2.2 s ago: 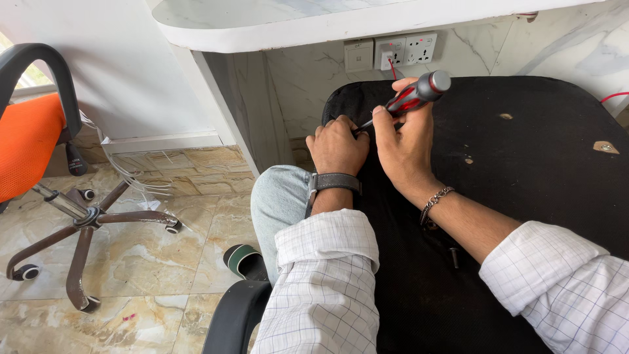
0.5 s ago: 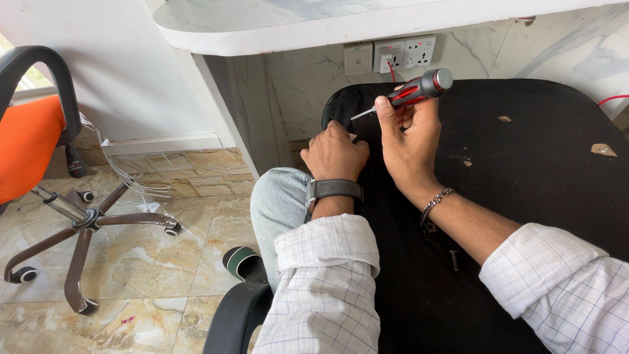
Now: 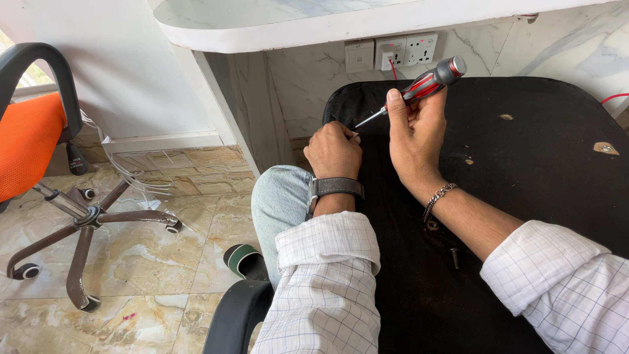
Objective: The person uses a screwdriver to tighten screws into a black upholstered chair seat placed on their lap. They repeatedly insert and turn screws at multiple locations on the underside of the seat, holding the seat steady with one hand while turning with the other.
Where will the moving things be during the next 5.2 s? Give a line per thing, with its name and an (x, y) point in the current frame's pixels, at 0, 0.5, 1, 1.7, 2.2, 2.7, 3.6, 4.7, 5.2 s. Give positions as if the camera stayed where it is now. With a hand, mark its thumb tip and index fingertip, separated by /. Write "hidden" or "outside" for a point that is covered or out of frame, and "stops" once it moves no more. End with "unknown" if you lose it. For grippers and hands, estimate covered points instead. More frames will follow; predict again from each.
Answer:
red and gray screwdriver: (421, 88) (417, 89) (404, 90) (406, 97) (409, 97) (407, 118) (408, 104) (405, 114) (407, 104)
left hand: (355, 138)/(350, 138) (345, 132)/(337, 141) (358, 136)/(354, 132) stops
right hand: (391, 93)/(406, 89) (389, 95)/(403, 93) (373, 103)/(390, 101) (375, 105)/(392, 96) (377, 109)/(393, 107) (373, 114)/(390, 111) (384, 116)/(396, 115) (375, 122)/(384, 120) (383, 119)/(403, 102)

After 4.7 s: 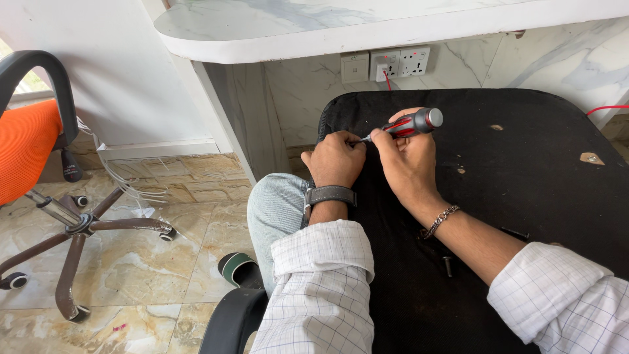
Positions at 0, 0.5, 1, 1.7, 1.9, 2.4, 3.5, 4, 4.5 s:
red and gray screwdriver: (405, 126) (407, 117) (400, 130) (407, 124) (408, 125) (408, 118) stops
right hand: (375, 133)/(384, 132) (383, 131)/(402, 114) (374, 139)/(384, 128) (376, 136)/(392, 119) (372, 126)/(384, 126) (378, 126)/(392, 125) (376, 124)/(394, 114) stops

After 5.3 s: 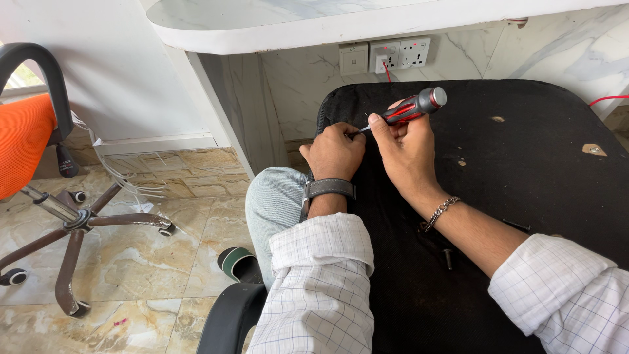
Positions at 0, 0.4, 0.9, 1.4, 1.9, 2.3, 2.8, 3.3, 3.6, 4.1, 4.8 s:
right hand: (371, 119)/(386, 120) (374, 120)/(393, 109) (379, 129)/(390, 116) (373, 126)/(392, 112) (369, 121)/(381, 120) (377, 120)/(396, 103) (378, 121)/(395, 107) (375, 121)/(390, 111) (373, 118)/(386, 114) (374, 128)/(392, 108) (375, 125)/(394, 110)

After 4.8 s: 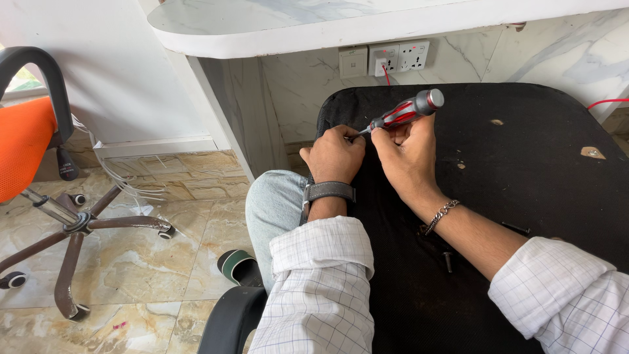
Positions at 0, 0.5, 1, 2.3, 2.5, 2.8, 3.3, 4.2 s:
right hand: (375, 128)/(394, 113) (376, 130)/(393, 116) (371, 128)/(391, 114) (371, 126)/(390, 115) (374, 124)/(394, 107) (369, 124)/(390, 113) (370, 126)/(390, 114) (371, 134)/(380, 118)

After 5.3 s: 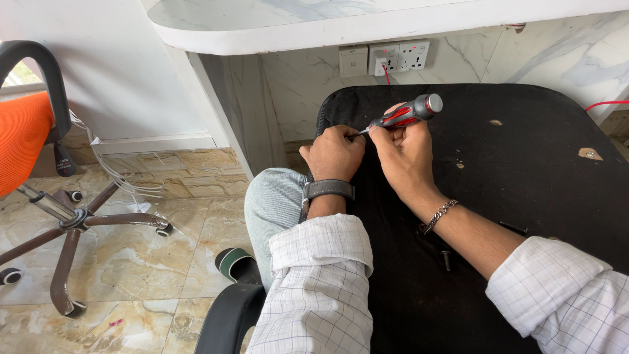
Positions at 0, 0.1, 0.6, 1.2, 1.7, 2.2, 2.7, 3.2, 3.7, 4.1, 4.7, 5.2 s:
red and gray screwdriver: (403, 115) (403, 115) (403, 115) (400, 129) (403, 123) (404, 113) (403, 112) (405, 115) (405, 115) (408, 111) (404, 117) (404, 124)
right hand: (372, 127)/(378, 134) (373, 127)/(380, 132) (374, 121)/(377, 132) (369, 127)/(385, 123) (373, 121)/(388, 120) (376, 123)/(396, 110) (385, 124)/(400, 109) (377, 121)/(397, 110) (379, 118)/(383, 127) (381, 125)/(394, 115) (388, 127)/(396, 114) (379, 124)/(401, 107)

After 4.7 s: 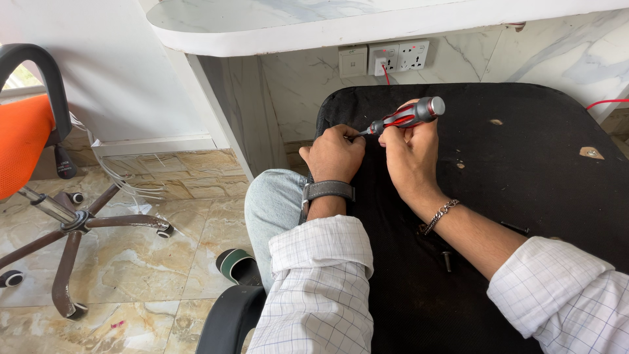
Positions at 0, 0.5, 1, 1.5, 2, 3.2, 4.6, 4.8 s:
red and gray screwdriver: (405, 117) (404, 123) (406, 120) (408, 122) (429, 106) (430, 106) (434, 80) (430, 77)
black upholstered chair seat: (473, 206) (473, 206) (473, 206) (471, 200) (467, 173) (478, 141) (463, 126) (462, 117)
small dark screw: (348, 138) (349, 138) (349, 137) (351, 136) (363, 117) (363, 107) hidden hidden
left hand: (358, 142)/(356, 138) (359, 142)/(359, 140) (359, 141)/(358, 139) (360, 140)/(359, 138) (371, 122)/(367, 117) (371, 111)/(371, 109) (383, 104)/(369, 94) (370, 101)/(362, 97)
right hand: (389, 127)/(396, 114) (379, 124)/(402, 107) (374, 126)/(395, 109) (377, 117)/(389, 116) (394, 99)/(402, 104) (397, 94)/(406, 97) (403, 74)/(406, 80) (398, 72)/(401, 80)

